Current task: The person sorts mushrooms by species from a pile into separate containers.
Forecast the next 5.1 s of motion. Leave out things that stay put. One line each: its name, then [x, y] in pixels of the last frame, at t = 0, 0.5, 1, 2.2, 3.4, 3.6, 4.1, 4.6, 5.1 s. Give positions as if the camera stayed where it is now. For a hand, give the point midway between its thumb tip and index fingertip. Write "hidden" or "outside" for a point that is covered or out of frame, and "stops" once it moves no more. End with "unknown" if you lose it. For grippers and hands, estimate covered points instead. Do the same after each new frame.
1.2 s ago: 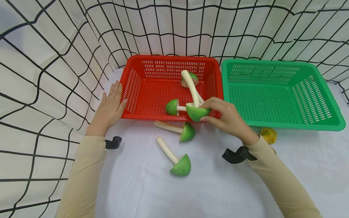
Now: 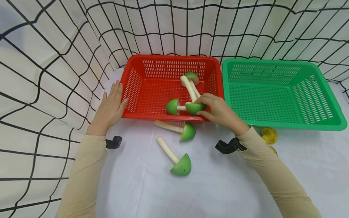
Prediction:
right hand: [189, 111] [190, 110] [191, 108] [196, 123] [179, 163] [177, 165] stops

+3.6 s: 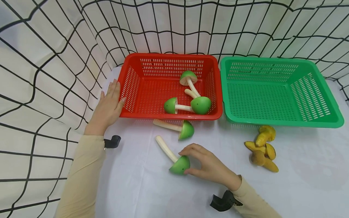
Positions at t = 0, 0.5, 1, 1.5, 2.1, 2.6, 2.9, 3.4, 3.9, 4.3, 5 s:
right hand: [175, 164] [175, 163] [175, 164] [175, 165] [176, 168] [175, 170] stops

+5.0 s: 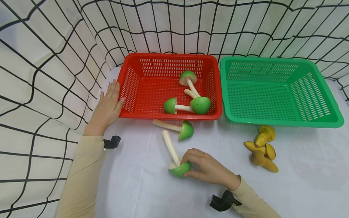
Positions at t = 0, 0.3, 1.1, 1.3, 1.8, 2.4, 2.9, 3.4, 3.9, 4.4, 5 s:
green-capped mushroom with white stem: [178, 164] [178, 164] [178, 162] [178, 163] [178, 157] [175, 144] [172, 128] [169, 122] [164, 110] [159, 105] [156, 99]
right hand: [176, 171] [176, 171] [176, 170] [176, 170] [176, 164] [174, 153] [170, 138] [168, 130] [163, 117] [157, 111] [152, 105]

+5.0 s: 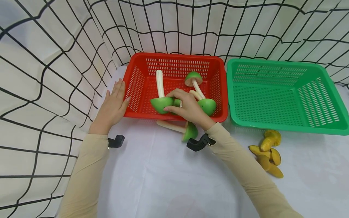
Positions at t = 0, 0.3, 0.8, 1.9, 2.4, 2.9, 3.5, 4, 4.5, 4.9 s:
right hand: [158, 105] [159, 106] [158, 107] [160, 101] [161, 101] [168, 108] [185, 123] [191, 131] [189, 135] [188, 134]

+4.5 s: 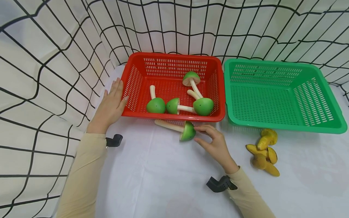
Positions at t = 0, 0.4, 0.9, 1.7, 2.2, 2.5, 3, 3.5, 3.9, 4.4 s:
green-capped mushroom with white stem: [183, 130] [183, 130] [183, 129] [179, 137] [174, 140] [174, 140] [175, 141] [174, 142] [173, 143] [173, 148]
right hand: [187, 134] [186, 134] [185, 133] [179, 138] [173, 141] [173, 142] [174, 142] [173, 144] [173, 145] [173, 149]

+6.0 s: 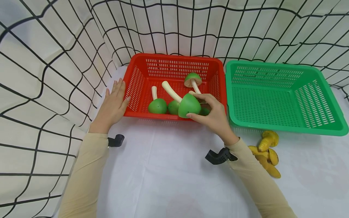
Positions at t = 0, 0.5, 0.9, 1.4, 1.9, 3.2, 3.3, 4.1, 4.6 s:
green-capped mushroom with white stem: [184, 103] [184, 97] [183, 96] [184, 104] stops
right hand: [183, 105] [182, 97] [180, 96] [182, 99] [217, 106] [311, 98] [311, 98] unknown

